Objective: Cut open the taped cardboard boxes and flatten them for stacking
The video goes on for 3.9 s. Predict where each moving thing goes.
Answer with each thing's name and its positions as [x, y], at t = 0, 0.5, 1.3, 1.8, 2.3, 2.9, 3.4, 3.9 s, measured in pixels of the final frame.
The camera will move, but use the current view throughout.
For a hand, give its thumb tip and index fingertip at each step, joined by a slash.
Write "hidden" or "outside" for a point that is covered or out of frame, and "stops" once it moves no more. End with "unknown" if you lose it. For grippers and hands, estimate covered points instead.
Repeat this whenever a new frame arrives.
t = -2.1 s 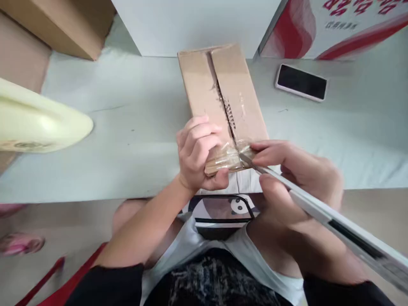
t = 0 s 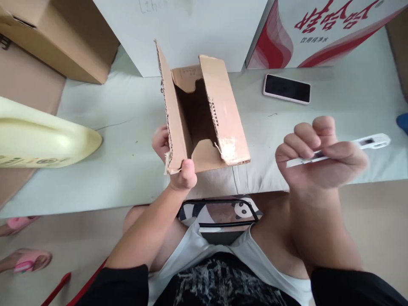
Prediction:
taped brown cardboard box: [203, 115] [205, 114] [210, 113] [213, 112] [210, 112] [182, 101] [224, 165] [222, 161]
white utility knife: [338, 150] [339, 203] [233, 188] [230, 185] [276, 175] [260, 130] hidden hidden
right hand: [304, 146]/[306, 142] [269, 160]/[264, 159] [249, 172]/[222, 146] [247, 169]/[222, 149] [258, 161]/[241, 130] [264, 137]/[263, 129] [291, 139]/[259, 146] [283, 131]/[251, 123]

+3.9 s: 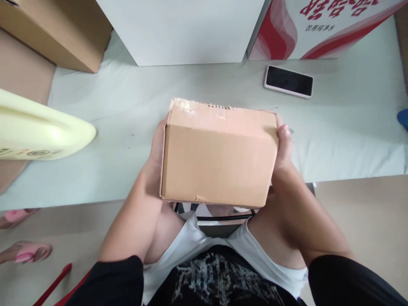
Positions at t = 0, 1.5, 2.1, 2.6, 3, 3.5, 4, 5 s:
taped brown cardboard box: [220, 155] [200, 121] [203, 119] [237, 93] [214, 95] [184, 100] [181, 90] [209, 88]
left hand: [180, 112]/[198, 125] [133, 105]/[170, 96] [117, 103]/[160, 92] [193, 141]/[179, 103] unknown
right hand: [283, 123]/[250, 116] [236, 146]/[241, 117] [253, 141]/[253, 118] [270, 117]/[280, 101] [250, 131]/[244, 112] [237, 145]/[226, 120] [222, 155]/[210, 138] [274, 127]/[251, 131]

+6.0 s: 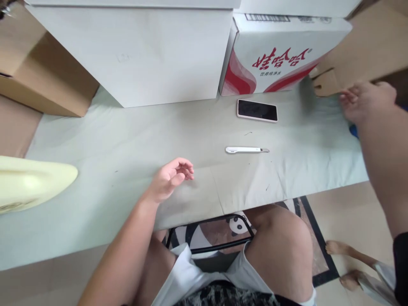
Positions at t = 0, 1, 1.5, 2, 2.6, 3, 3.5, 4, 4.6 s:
brown cardboard box with torn seam: [45, 68] [45, 68] [59, 66] [98, 130] [169, 174] [175, 174] [174, 179] [170, 178] [167, 179]
left hand: [187, 173]/[189, 169] [122, 169]/[135, 172] [80, 173]/[102, 182] outside [119, 158]/[111, 165] [110, 164]/[113, 143] [107, 159]/[94, 162] [70, 167]/[34, 153] [33, 185]/[8, 157]

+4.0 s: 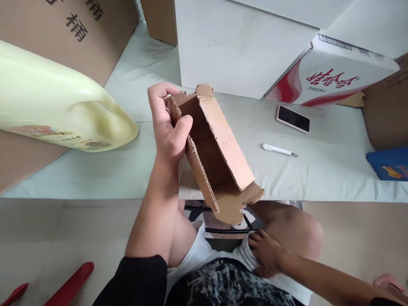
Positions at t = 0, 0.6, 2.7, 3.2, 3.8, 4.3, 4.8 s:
brown cardboard box with torn seam: [214, 155] [214, 154] hidden [212, 155] [264, 161] [282, 153] [269, 157]
right hand: [256, 277]/[251, 260] [260, 278]/[251, 264] [252, 262]/[248, 251] unknown

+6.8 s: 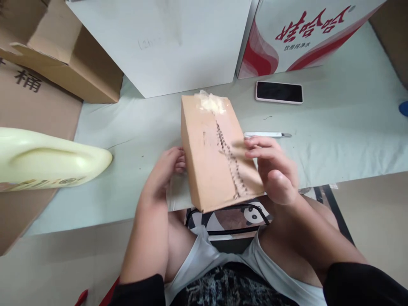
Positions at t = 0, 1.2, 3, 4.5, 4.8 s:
brown cardboard box with torn seam: [220, 153] [220, 179] [239, 191] [232, 190] [232, 190]
white utility knife: [266, 134] [260, 133] hidden [284, 182] [281, 184]
right hand: [265, 175]/[240, 159] [266, 139]/[262, 132] unknown

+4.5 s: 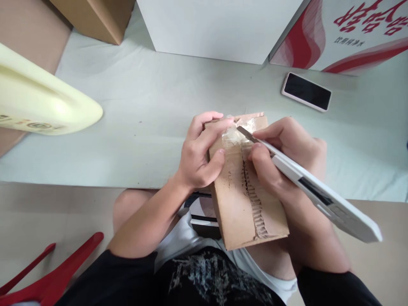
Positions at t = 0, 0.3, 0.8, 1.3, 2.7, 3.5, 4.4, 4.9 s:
brown cardboard box with torn seam: [246, 183] [247, 182] [247, 183] [247, 182] [247, 182] [250, 183] [254, 188] [253, 187]
white utility knife: [312, 187] [304, 188] [321, 197] [319, 198] [325, 203] [357, 165] [367, 86] [365, 86]
left hand: [226, 154]/[234, 123] [226, 153]/[236, 124] [227, 156]/[235, 125] [226, 155]/[235, 125] [225, 155]/[235, 126] [224, 156]/[236, 125] [234, 156]/[247, 132] [234, 156]/[248, 133]
right hand: [255, 145]/[258, 150] [253, 149]/[257, 151] [260, 155]/[263, 157] [257, 154]/[263, 154] [259, 159]/[261, 161] [296, 150]/[302, 157] [281, 138]/[274, 123] [279, 139]/[269, 119]

